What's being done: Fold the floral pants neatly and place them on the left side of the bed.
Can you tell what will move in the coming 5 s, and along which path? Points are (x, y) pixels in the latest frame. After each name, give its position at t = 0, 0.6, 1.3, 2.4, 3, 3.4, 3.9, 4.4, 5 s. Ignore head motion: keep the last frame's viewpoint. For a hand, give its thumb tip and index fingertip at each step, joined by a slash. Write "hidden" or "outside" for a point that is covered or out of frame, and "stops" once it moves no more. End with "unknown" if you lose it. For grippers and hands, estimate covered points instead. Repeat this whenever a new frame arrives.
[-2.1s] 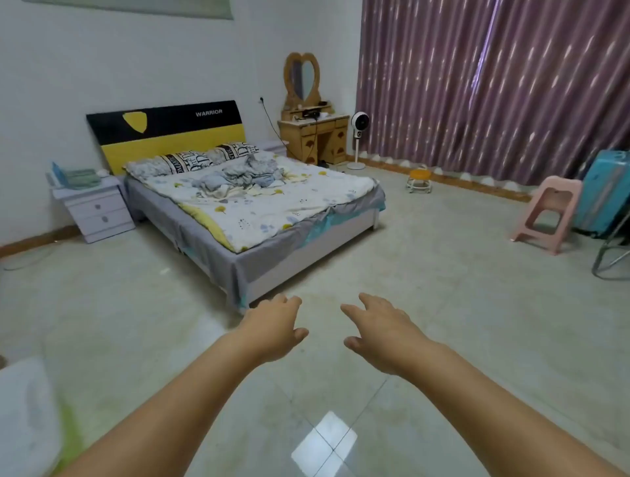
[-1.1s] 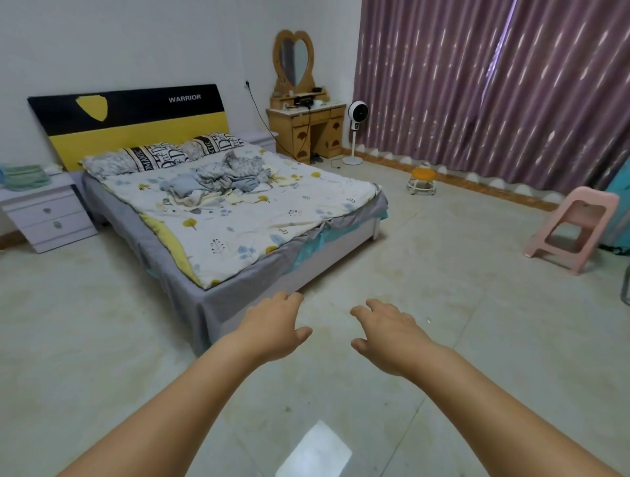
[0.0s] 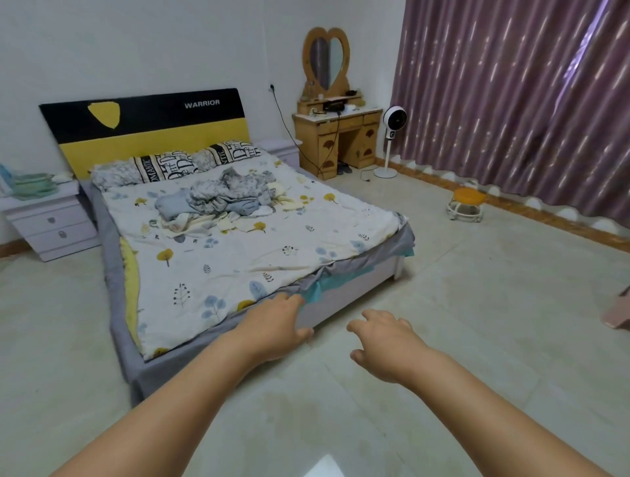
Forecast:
grey floral pants: (228, 191) (228, 191) (228, 191) (228, 191) (228, 191) (228, 191) (228, 191) (231, 196) (244, 190)
left hand: (313, 326)/(303, 298) (320, 237)/(312, 227) (322, 199)/(310, 192) (285, 166)/(275, 164) (256, 169)/(249, 169) (242, 177)/(238, 178) (234, 189)/(231, 188) (225, 203)/(223, 196) (241, 187)/(240, 190)
right hand: (349, 344)/(349, 324) (344, 242)/(341, 234) (342, 194)/(333, 187) (300, 165)/(294, 162) (273, 165)/(270, 165) (265, 171)/(263, 173) (259, 183)/(255, 182) (250, 198)/(242, 194) (266, 194)/(262, 193)

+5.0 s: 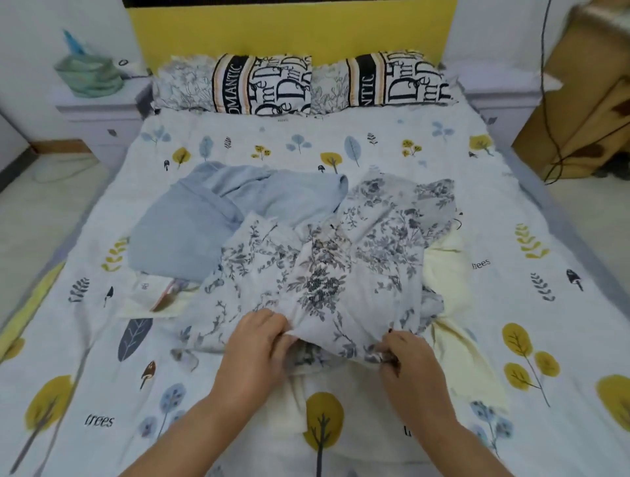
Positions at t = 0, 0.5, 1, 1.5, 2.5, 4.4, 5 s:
grey floral pants: (330, 280) (360, 341) outside outside hidden hidden outside
left hand: (296, 328)/(286, 340) outside unknown
right hand: (388, 367)/(374, 363) (339, 390)/(344, 369) outside/(342, 472) unknown

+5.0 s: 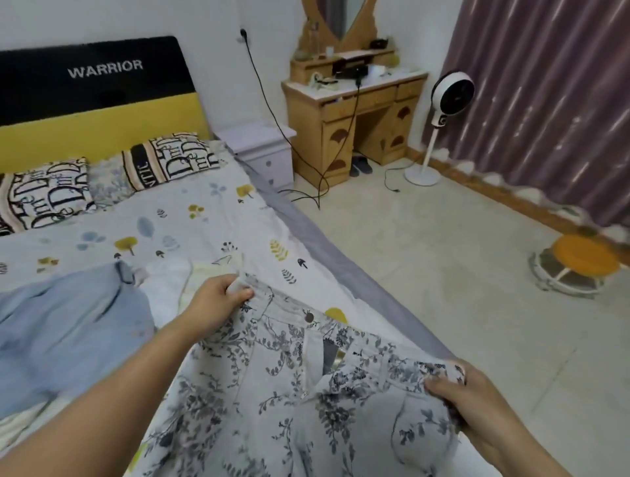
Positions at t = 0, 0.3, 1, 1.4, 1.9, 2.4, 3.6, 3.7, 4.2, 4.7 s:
grey floral pants: (295, 403) (343, 367) (348, 383) (346, 383) (352, 379) (342, 379) (307, 379) (307, 379) (299, 394) (284, 402)
left hand: (250, 290)/(248, 301) (312, 279)/(308, 286) (296, 323)/(298, 325) (349, 325)/(354, 318) (366, 319)/(369, 322) (323, 319)/(302, 328) (289, 340)/(282, 322) (289, 353)/(284, 334) (272, 351)/(273, 350) (180, 448)/(180, 434)
right hand: (418, 384)/(419, 367) (428, 347)/(430, 338) (432, 368)/(435, 371) (386, 338)/(387, 326) (385, 320)/(385, 323) (367, 321)/(370, 324) (304, 321)/(305, 300) (304, 344)/(302, 320) (298, 345)/(293, 340) (225, 429)/(213, 427)

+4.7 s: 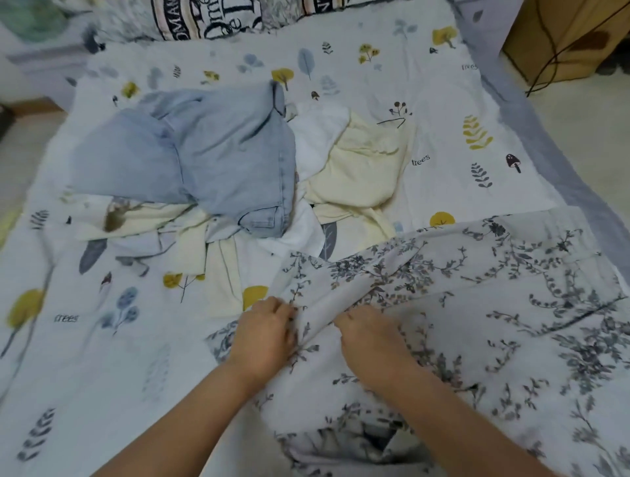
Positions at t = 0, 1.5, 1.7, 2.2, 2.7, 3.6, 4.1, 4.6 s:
grey floral pants: (433, 339) (351, 396) (269, 387) (290, 364) (249, 346) (260, 361) (274, 359) (274, 359)
left hand: (293, 320)/(295, 304) (231, 306)/(223, 318) (122, 298)/(110, 304) (142, 368)/(123, 340) (57, 292)/(49, 299) (28, 411)/(16, 421) (160, 390)/(147, 357) (230, 435)/(246, 401)
right hand: (348, 330)/(334, 319) (304, 277)/(293, 300) (299, 288)/(287, 285) (275, 306)/(282, 273) (291, 284)/(287, 283) (128, 469)/(133, 433) (223, 397)/(238, 354) (269, 469)/(308, 416)

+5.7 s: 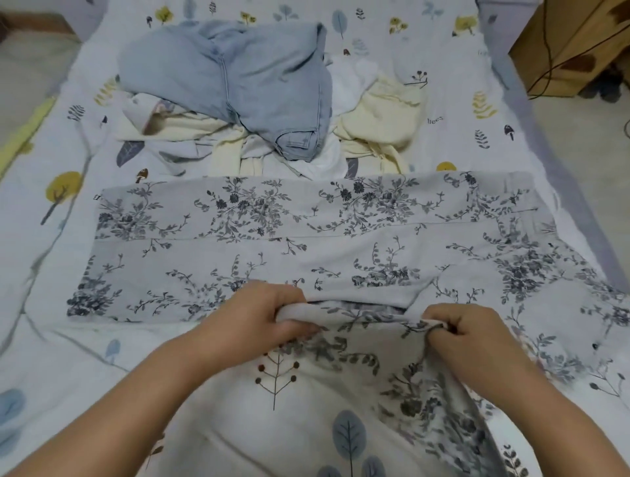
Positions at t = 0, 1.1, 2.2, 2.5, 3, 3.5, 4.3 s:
grey floral pants: (369, 280) (287, 280) (279, 307) (291, 308) (284, 300) (278, 288) (258, 255)
left hand: (317, 324)/(306, 332) (97, 329)/(84, 342) (45, 395)/(30, 402) (113, 291)/(115, 273) (104, 268)/(91, 283) (113, 225)/(108, 212) (109, 145)/(109, 142)
right hand: (430, 331)/(422, 356) (280, 273)/(298, 285) (147, 359)/(154, 350) (267, 294)/(280, 281) (260, 269)/(268, 275) (253, 221)/(258, 205) (258, 140)/(261, 137)

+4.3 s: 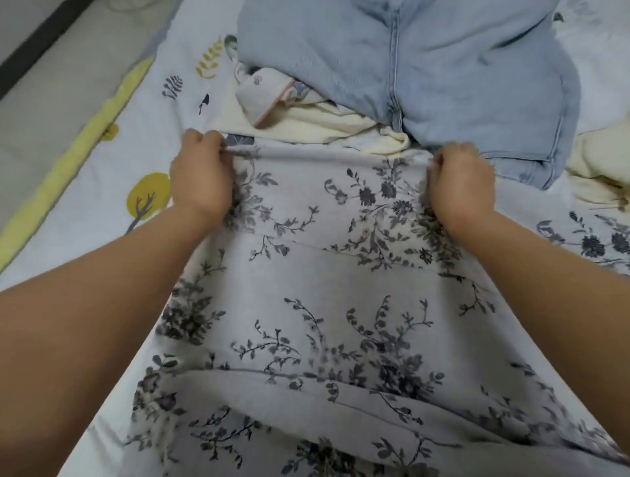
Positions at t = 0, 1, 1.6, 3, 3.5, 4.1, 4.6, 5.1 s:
grey floral pants: (384, 325) (421, 359) (439, 393) (439, 393) (439, 393) outside outside outside
left hand: (219, 152)/(216, 144) (223, 360)/(214, 374) (269, 408)/(264, 358) outside outside outside outside outside
right hand: (439, 166)/(441, 159) (339, 423)/(351, 389) (330, 425)/(354, 371) outside outside outside outside outside

